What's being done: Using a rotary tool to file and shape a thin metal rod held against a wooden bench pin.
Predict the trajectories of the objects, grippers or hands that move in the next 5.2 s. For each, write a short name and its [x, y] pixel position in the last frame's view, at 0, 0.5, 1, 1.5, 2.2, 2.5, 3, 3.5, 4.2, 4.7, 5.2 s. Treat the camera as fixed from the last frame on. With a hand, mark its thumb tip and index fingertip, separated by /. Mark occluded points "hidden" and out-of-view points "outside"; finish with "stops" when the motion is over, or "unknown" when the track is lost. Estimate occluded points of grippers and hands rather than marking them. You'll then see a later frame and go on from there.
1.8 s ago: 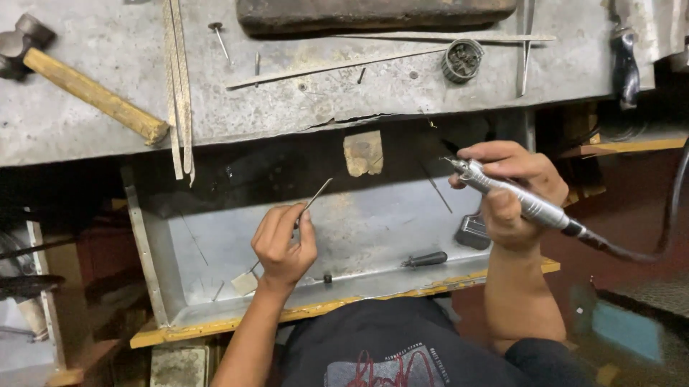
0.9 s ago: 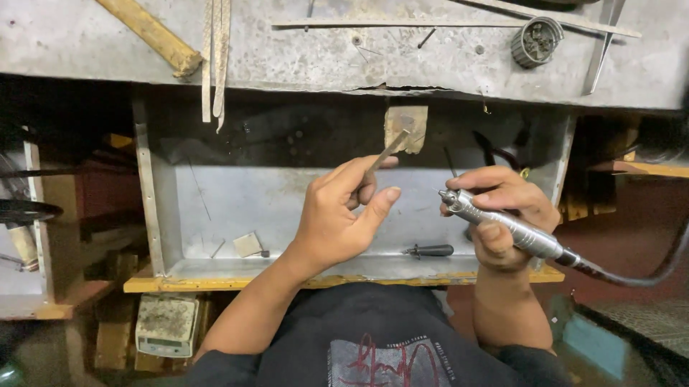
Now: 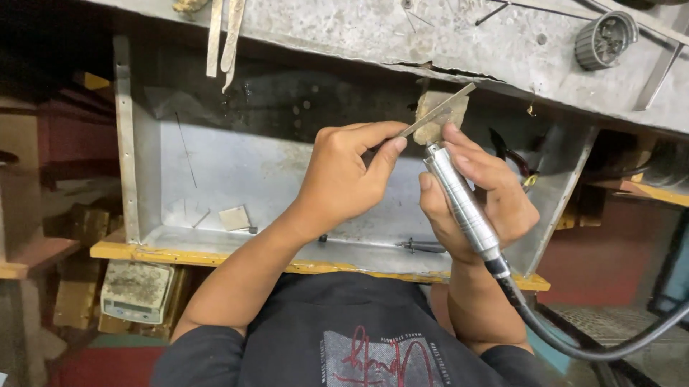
silver rotary tool handpiece with flexible shaft: [465, 206] [456, 201] [455, 199] stops
left hand: [401, 138]/[414, 128] [400, 140]/[400, 156] [397, 141]/[393, 159] [402, 141]/[385, 164] [397, 143]/[391, 157] [386, 148]/[399, 148] [392, 146]/[393, 156] [397, 144]/[385, 165] [386, 151]/[392, 157] [382, 155]/[394, 155] [380, 154]/[391, 156]

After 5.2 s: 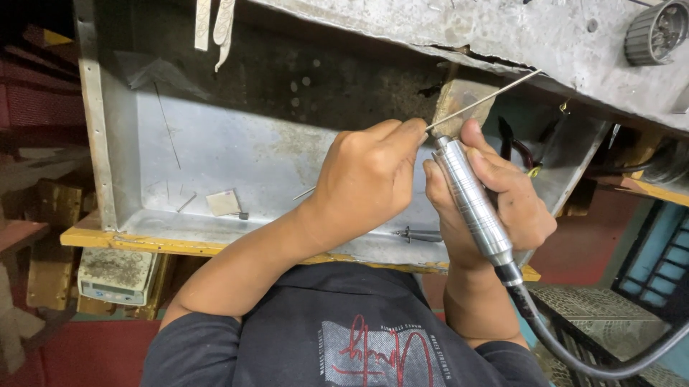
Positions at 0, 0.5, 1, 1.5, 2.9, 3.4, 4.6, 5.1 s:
left hand: [395, 148]/[408, 151] [423, 137]/[404, 159] [420, 137]/[408, 160] [416, 137]/[406, 158] [397, 146]/[409, 151] stops

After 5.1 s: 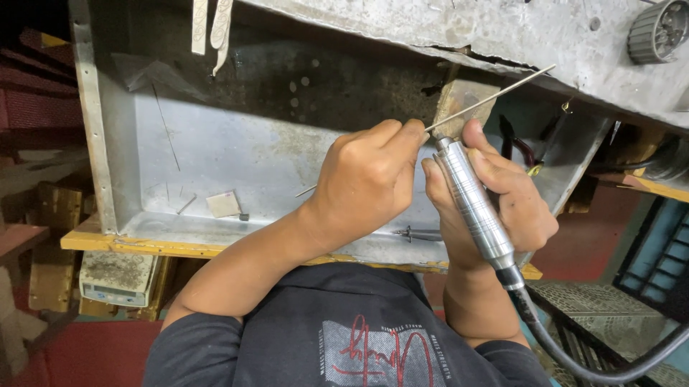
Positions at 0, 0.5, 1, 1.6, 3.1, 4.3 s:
right hand: [425, 157]/[474, 167] [424, 161]/[475, 166] [425, 153]/[475, 165] [426, 155]/[475, 165] [437, 143]/[475, 168] [429, 148]/[477, 166]

